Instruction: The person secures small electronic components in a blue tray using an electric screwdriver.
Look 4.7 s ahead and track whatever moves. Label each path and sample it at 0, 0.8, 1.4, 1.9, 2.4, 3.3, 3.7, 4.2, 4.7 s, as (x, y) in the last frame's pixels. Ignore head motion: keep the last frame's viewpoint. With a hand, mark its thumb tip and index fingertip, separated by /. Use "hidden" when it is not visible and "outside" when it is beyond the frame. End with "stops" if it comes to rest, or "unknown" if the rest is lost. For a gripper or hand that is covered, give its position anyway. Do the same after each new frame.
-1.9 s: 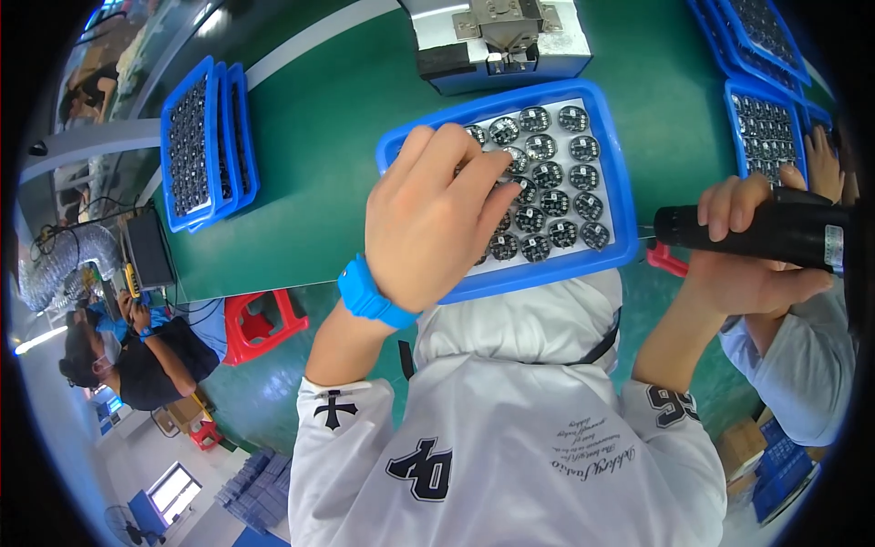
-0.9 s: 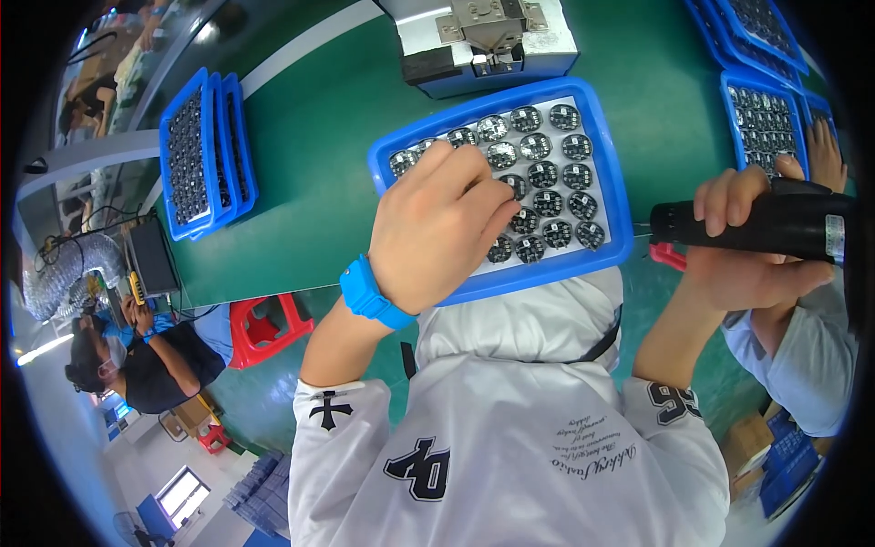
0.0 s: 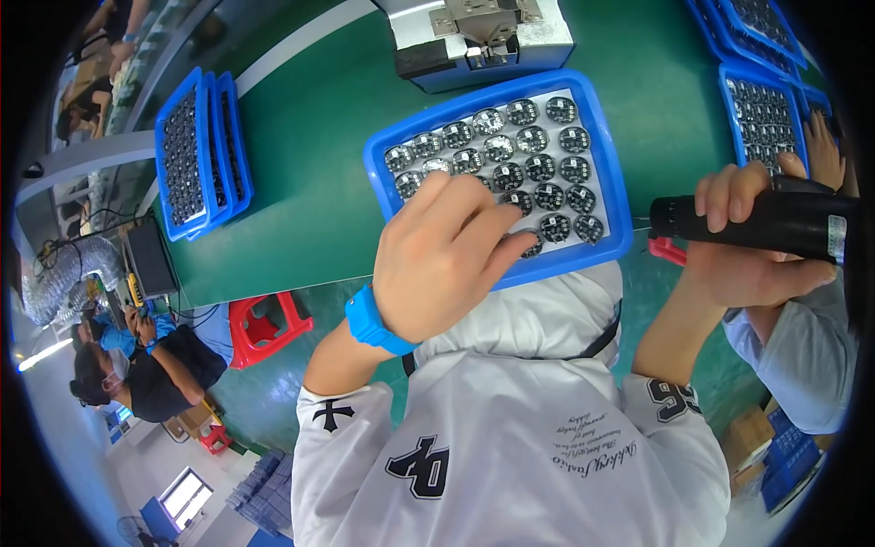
black electric screwdriver: (759, 222) (759, 220) (754, 218) (746, 221) (743, 221) outside outside (764, 32) (761, 28)
left hand: (514, 239)/(512, 223) (519, 183)/(519, 160) (539, 222)/(538, 210) (534, 257)/(529, 239) (525, 254)/(521, 239) (375, 200)/(353, 169) (375, 199)/(352, 166) (482, 168)/(486, 139) (535, 143)/(523, 137)

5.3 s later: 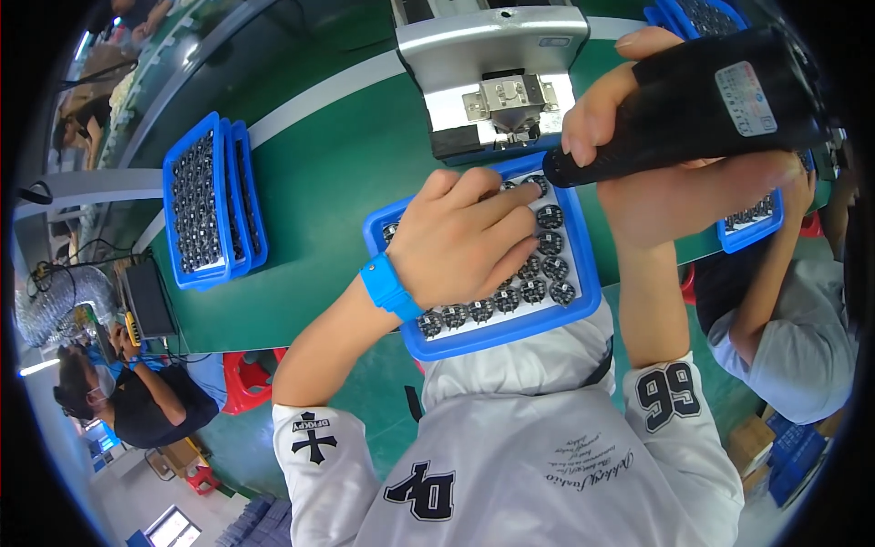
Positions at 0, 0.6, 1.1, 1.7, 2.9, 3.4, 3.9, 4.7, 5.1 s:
black electric screwdriver: (689, 107) (665, 104) (644, 105) (661, 109) (674, 123) (635, 104) (632, 134) (625, 22) (564, 15)
left hand: (524, 244)/(520, 227) (519, 237)/(519, 213) (512, 228)/(523, 194) (511, 221)/(522, 195) (501, 219)/(510, 188) (501, 216)/(508, 187) (504, 220)/(510, 188) (500, 219)/(520, 190) (464, 241)/(473, 218)
right hand: (802, 219)/(625, 37) (782, 239)/(595, 43) (766, 235)/(575, 62) (782, 215)/(588, 48) (806, 246)/(599, 47) (769, 197)/(563, 57) (761, 227)/(567, 78) unknown

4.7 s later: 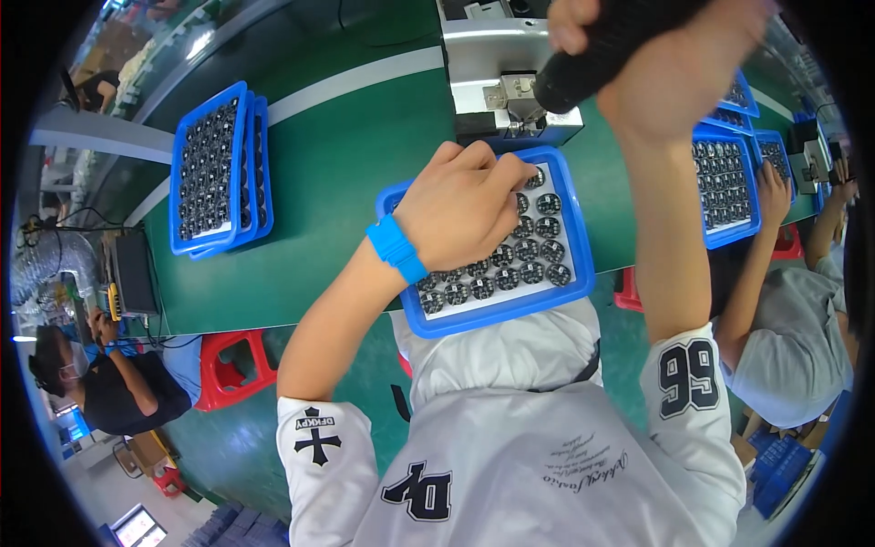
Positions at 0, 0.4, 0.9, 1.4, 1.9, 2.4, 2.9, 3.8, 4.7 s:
black electric screwdriver: (625, 30) (583, 24) (705, 85) (724, 119) (733, 130) (731, 135) (731, 143) (725, 161) (710, 146)
left hand: (505, 202)/(525, 178) (473, 219)/(483, 196) (523, 197)/(519, 165) (536, 203)/(537, 186) (539, 205)/(541, 191) (538, 207)/(540, 196) (535, 211)/(537, 199) (545, 229)/(547, 214) (534, 227)/(536, 202)

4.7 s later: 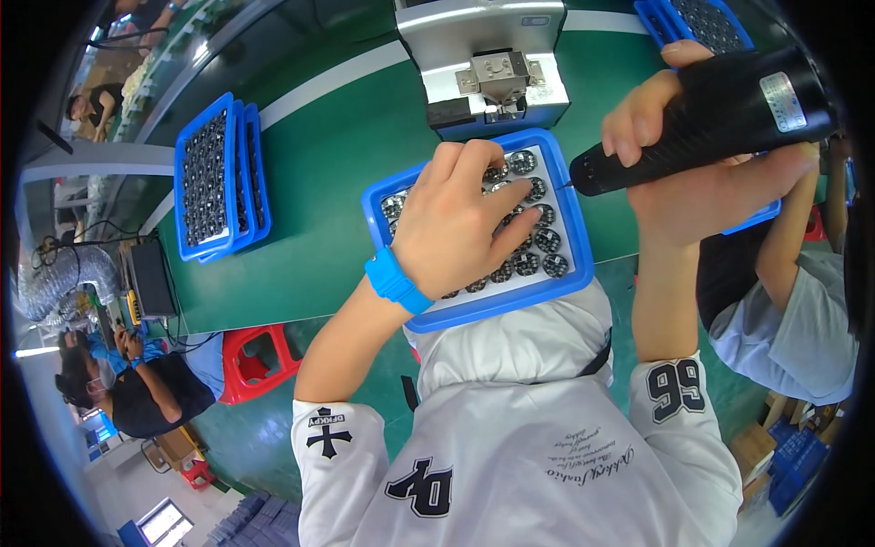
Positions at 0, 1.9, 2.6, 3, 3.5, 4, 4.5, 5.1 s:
black electric screwdriver: (710, 116) (624, 94) outside (561, 9) (653, 114) (627, 130) (625, 145) (648, 9)
left hand: (526, 216)/(526, 189) (525, 214)/(526, 192) (524, 208)/(531, 189) (523, 208)/(532, 187) (497, 215)/(526, 190) (502, 209)/(522, 190) (505, 209)/(519, 191) (495, 209)/(530, 186)
right hand: (824, 203)/(649, 29) (733, 162)/(545, 67) unknown

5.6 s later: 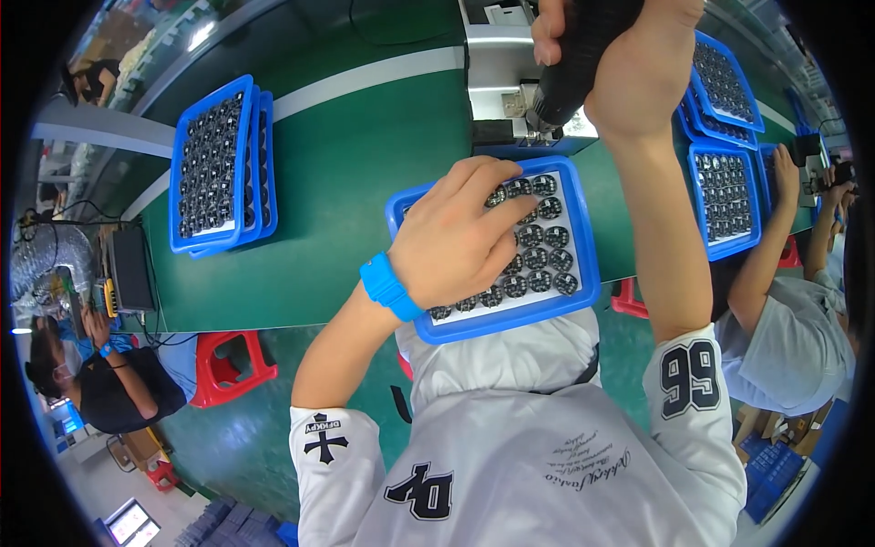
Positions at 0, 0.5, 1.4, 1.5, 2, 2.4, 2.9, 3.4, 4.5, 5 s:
black electric screwdriver: (589, 34) (638, 44) (599, 42) (581, 43) (623, 80) (714, 200) (716, 199) (697, 187) (670, 190) (682, 66)
left hand: (497, 227)/(531, 203) (500, 227)/(523, 203) (509, 239)/(523, 214) (504, 242)/(515, 216) (503, 242)/(517, 215) (534, 259)/(545, 235) (553, 255)/(542, 245) (544, 261)/(550, 233) stops

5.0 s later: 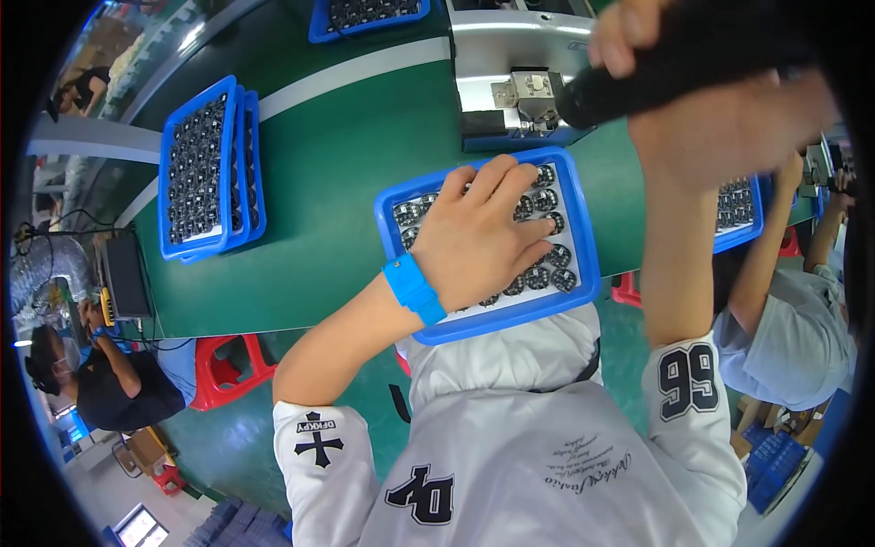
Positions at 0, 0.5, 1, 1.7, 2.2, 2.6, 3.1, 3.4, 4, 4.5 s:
black electric screwdriver: (692, 52) (657, 73) (704, 211) (667, 214) (713, 212) (619, 22) (585, 34) (666, 38) (699, 144) (727, 256)
left hand: (541, 251)/(548, 226) (540, 250)/(543, 227) (538, 250)/(547, 224) (538, 249)/(540, 225) (544, 247)/(542, 228) (544, 256)/(550, 229) (509, 260)/(516, 235) (506, 249)/(515, 218) (501, 270)/(513, 239) (555, 278)/(554, 263)

